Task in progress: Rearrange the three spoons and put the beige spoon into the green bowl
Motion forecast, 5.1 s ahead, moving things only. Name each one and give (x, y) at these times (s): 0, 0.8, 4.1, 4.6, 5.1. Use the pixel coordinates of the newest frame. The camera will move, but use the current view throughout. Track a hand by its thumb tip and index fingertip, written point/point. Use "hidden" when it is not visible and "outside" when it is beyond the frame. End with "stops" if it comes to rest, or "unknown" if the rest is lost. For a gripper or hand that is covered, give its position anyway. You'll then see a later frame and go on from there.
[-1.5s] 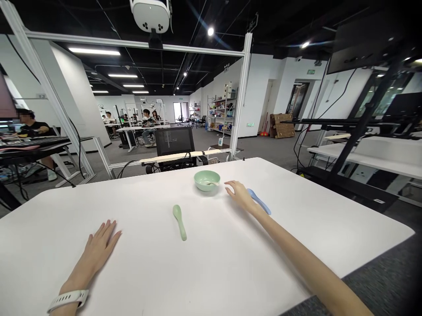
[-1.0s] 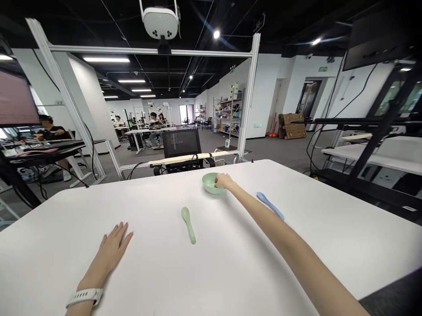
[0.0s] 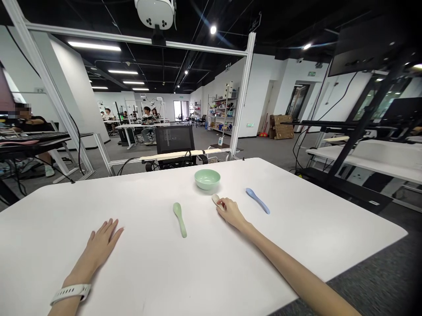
beige spoon: (219, 204) (221, 208) (257, 195) stops
blue spoon: (258, 200) (229, 191) hidden (223, 208) (223, 208)
left hand: (120, 230)/(116, 222) (200, 203)/(199, 209) unknown
right hand: (218, 208)/(217, 206) (229, 195)/(228, 193) (260, 200)/(258, 192) (241, 193)/(235, 183) (210, 191)/(207, 181)

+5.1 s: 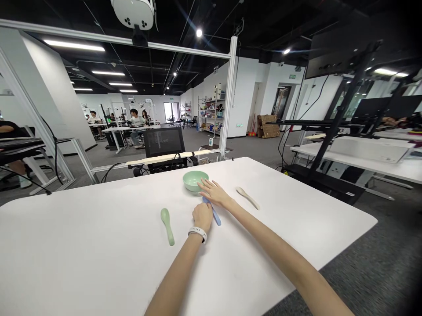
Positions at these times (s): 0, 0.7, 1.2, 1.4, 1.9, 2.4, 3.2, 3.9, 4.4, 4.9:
blue spoon: (212, 211) (212, 210) (212, 210) (212, 210) (212, 210) (211, 183) (210, 207) stops
right hand: (200, 194)/(196, 184) (220, 197)/(218, 188) (221, 202)/(219, 194) (221, 202)/(219, 195) (216, 203)/(216, 199) (213, 190)/(212, 189) (212, 211)/(210, 209) (210, 211)/(210, 206) (220, 205)/(218, 196) (220, 205)/(218, 197)

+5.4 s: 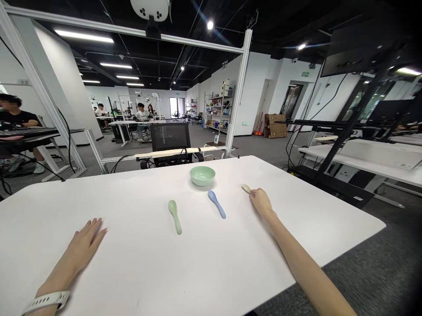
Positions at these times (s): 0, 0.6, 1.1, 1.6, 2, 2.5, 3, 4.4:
beige spoon: (250, 191) hidden hidden (207, 178) (207, 178) (207, 178) (209, 176) (247, 191)

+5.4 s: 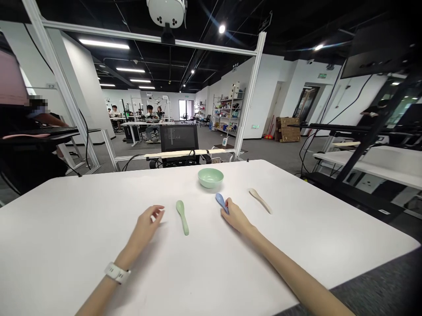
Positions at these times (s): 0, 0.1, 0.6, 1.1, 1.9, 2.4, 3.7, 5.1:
blue spoon: (224, 205) (220, 204) (166, 204) (170, 215) (186, 215) hidden hidden (185, 215)
green spoon: (183, 217) (183, 217) (182, 213) (195, 207) (221, 204) (221, 204) (220, 204) (222, 209)
left hand: (164, 210)/(164, 211) (179, 208)/(180, 212) (167, 198)/(165, 210) (169, 206)/(167, 216) (190, 211)/(185, 208) unknown
right hand: (223, 208)/(226, 207) (219, 209)/(221, 207) (179, 211)/(183, 213) (197, 214)/(195, 213) (224, 211)/(225, 210) (222, 211)/(224, 209) (222, 211)/(224, 209) (229, 201)/(229, 194)

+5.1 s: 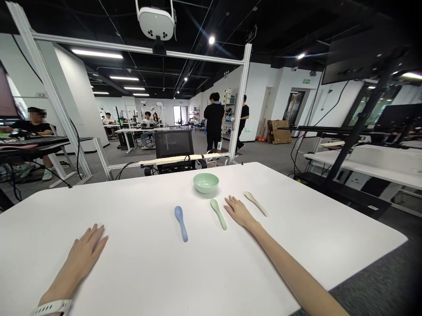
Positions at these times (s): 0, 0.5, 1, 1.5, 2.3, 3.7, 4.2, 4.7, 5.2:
beige spoon: (256, 203) (256, 203) (256, 203) (253, 199) (209, 186) (212, 185) (212, 185) (209, 184) (220, 183)
left hand: (104, 237)/(103, 226) (105, 237)/(104, 227) (105, 237)/(104, 228) (105, 236)/(103, 228) (106, 239)/(104, 230) (106, 238)/(105, 230) (106, 238)/(105, 230) (106, 238)/(106, 230) (120, 228)/(122, 224)
right hand: (225, 206)/(225, 199) (225, 206)/(225, 199) (231, 203)/(228, 197) (250, 198)/(252, 199) (212, 183)/(210, 182) (231, 206)/(230, 200) (229, 195)/(226, 190) (211, 185)/(209, 184) (221, 183)/(219, 183)

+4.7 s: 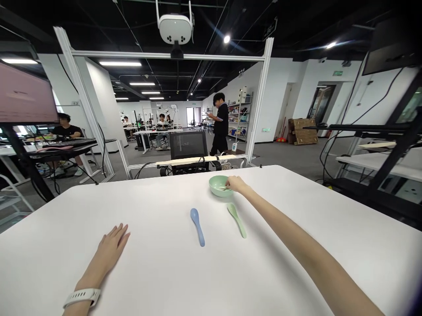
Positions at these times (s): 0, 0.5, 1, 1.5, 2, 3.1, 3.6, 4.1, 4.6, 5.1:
beige spoon: (225, 187) (238, 186) (183, 216) (180, 223) (199, 221) (195, 224) stops
blue spoon: (198, 226) (198, 226) (198, 226) (196, 222) (275, 204) (282, 209) (281, 209) (281, 209) (280, 208) (274, 204)
left hand: (127, 234)/(126, 226) (140, 226)/(141, 222) (194, 213)/(200, 225) (187, 217)/(183, 233) (206, 221)/(201, 224) (194, 220)/(195, 233) (198, 223)/(195, 231) (201, 226)/(195, 230) (199, 228)/(194, 228) (155, 217)/(155, 212)
right hand: (227, 188)/(225, 187) (240, 187)/(237, 187) (189, 222)/(185, 210) (199, 229)/(195, 220) (273, 208)/(270, 205) (278, 209)/(279, 210) (278, 209)/(279, 210) (280, 211)/(280, 209) (281, 209)/(282, 208) (268, 201)/(264, 193)

